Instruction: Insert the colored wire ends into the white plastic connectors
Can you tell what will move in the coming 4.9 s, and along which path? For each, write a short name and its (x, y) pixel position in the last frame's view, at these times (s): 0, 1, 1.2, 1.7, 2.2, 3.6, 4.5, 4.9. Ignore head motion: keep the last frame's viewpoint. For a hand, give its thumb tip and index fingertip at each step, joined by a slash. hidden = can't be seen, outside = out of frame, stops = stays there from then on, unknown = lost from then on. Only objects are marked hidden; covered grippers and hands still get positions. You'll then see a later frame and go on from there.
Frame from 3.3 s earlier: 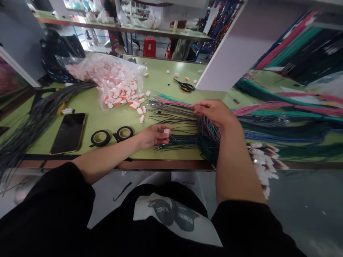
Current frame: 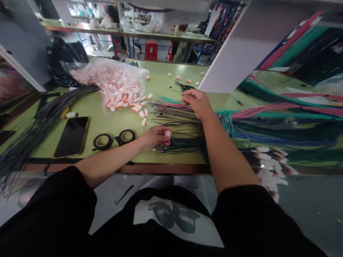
white plastic connector: (168, 133) (166, 130) (165, 130) (166, 131) (167, 132) (166, 130) (161, 127) (164, 128)
gray wire: (182, 94) (174, 128) (175, 128) (174, 129) (173, 130) (172, 129) (179, 126) (172, 127)
left hand: (172, 138)/(171, 131) (169, 134)/(168, 127) (168, 135)/(168, 127) (170, 135)/(169, 128) (170, 136)/(170, 129) (169, 133)/(169, 128) (163, 125)/(165, 123) (168, 126)/(169, 124)
right hand: (183, 97)/(180, 97) (177, 128)/(177, 130) (178, 129)/(178, 132) (178, 129)/(177, 132) (176, 130)/(175, 132) (173, 130)/(171, 131) (182, 127)/(180, 130) (174, 128)/(172, 130)

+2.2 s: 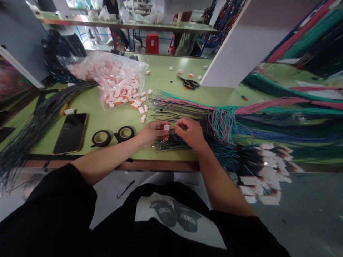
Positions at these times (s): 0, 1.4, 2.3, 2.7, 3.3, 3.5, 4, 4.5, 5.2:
white plastic connector: (167, 128) (166, 126) (160, 123) (164, 124) (166, 125) (165, 125) (166, 125) (166, 128) (164, 129)
gray wire: (173, 126) (172, 125) (179, 122) (172, 123) (170, 125) (169, 124) (170, 126) (170, 126) hidden
left hand: (170, 132)/(170, 125) (169, 129)/(169, 124) (163, 121)/(164, 119) (168, 122)/(169, 120) (170, 126)/(172, 123) (171, 125)/(171, 123) (172, 126)/(172, 124) (172, 126)/(172, 125) (168, 128)/(168, 127)
right hand: (176, 126)/(175, 128) (173, 126)/(171, 127) (182, 122)/(181, 126) (174, 124)/(172, 126) (172, 126)/(170, 129) (171, 126)/(169, 127) (172, 127)/(170, 130) (171, 127)/(170, 130) (197, 106)/(195, 104)

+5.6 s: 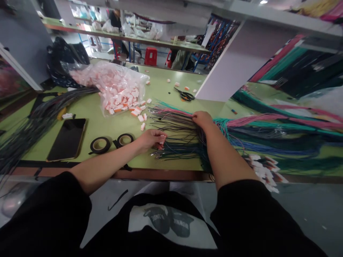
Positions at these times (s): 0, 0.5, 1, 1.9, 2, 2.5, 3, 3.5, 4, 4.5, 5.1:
pink wire: (191, 116) (194, 117) (196, 116) (169, 132) (168, 132) (168, 134) (166, 134) stops
right hand: (194, 118)/(191, 118) (199, 120)/(193, 120) (198, 115)/(195, 115) (171, 133)/(169, 134) (171, 133)/(169, 134) (171, 134)/(169, 135) (168, 136)/(167, 137) (166, 136)/(165, 139) stops

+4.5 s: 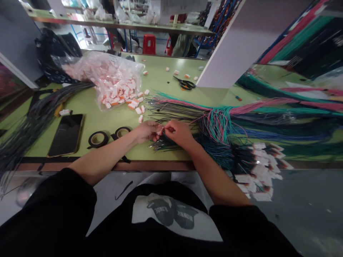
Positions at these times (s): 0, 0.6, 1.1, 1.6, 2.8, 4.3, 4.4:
white plastic connector: (160, 131) (161, 130) (161, 131) (161, 130) (159, 125) (159, 122) (159, 122)
pink wire: (164, 128) (165, 128) (177, 125) (175, 126) hidden hidden hidden
teal wire: hidden hidden (194, 96) (210, 88) (169, 121) hidden hidden
left hand: (166, 127)/(163, 130) (166, 128)/(164, 131) (167, 130)/(166, 130) (166, 128)/(165, 127) (161, 124)/(163, 121) (165, 120)/(164, 119) (165, 119)/(164, 118)
right hand: (166, 129)/(165, 131) (166, 129)/(164, 131) (197, 97)/(194, 97) (208, 87)/(206, 86) (172, 120)/(171, 123) (161, 131)/(160, 118) (163, 130)/(162, 123)

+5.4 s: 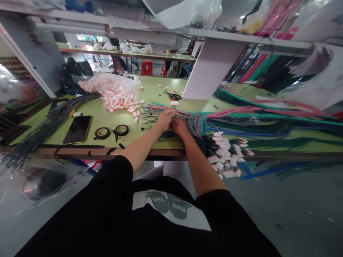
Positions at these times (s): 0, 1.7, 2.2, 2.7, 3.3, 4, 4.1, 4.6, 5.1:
white plastic connector: (174, 103) (175, 104) (175, 104) (175, 105) (180, 105) (182, 104) (182, 104) (182, 106) (179, 106)
black tape roll: (122, 130) (122, 130) (127, 124) (165, 120) (178, 119) (181, 113) (181, 113) (180, 117) (171, 110)
left hand: (174, 111)/(178, 112) (174, 113)/(176, 115) (174, 116)/(173, 115) (171, 112)/(172, 113) (176, 118)/(176, 116) (178, 117)/(178, 116) stops
right hand: (169, 118)/(166, 123) (130, 123)/(123, 124) (130, 126)/(118, 122) (167, 116)/(166, 116) (180, 114)/(175, 115) (178, 113)/(176, 105) (178, 113)/(175, 105) (180, 118)/(178, 118) (175, 113)/(173, 113)

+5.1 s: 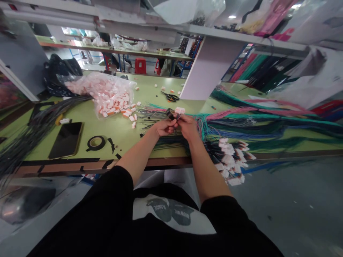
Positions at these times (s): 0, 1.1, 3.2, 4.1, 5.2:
white plastic connector: (180, 110) (183, 109) (205, 181) (205, 181) hidden
black tape roll: (171, 114) (182, 121) (120, 136) stops
left hand: (179, 120)/(175, 122) (176, 119)/(180, 118) (192, 136)/(199, 133) (184, 124)/(187, 116) (142, 122)/(144, 118)
right hand: (176, 117)/(173, 117) (178, 123)/(178, 119) (206, 141)/(205, 138) (194, 125)/(188, 122) (173, 143)/(173, 143)

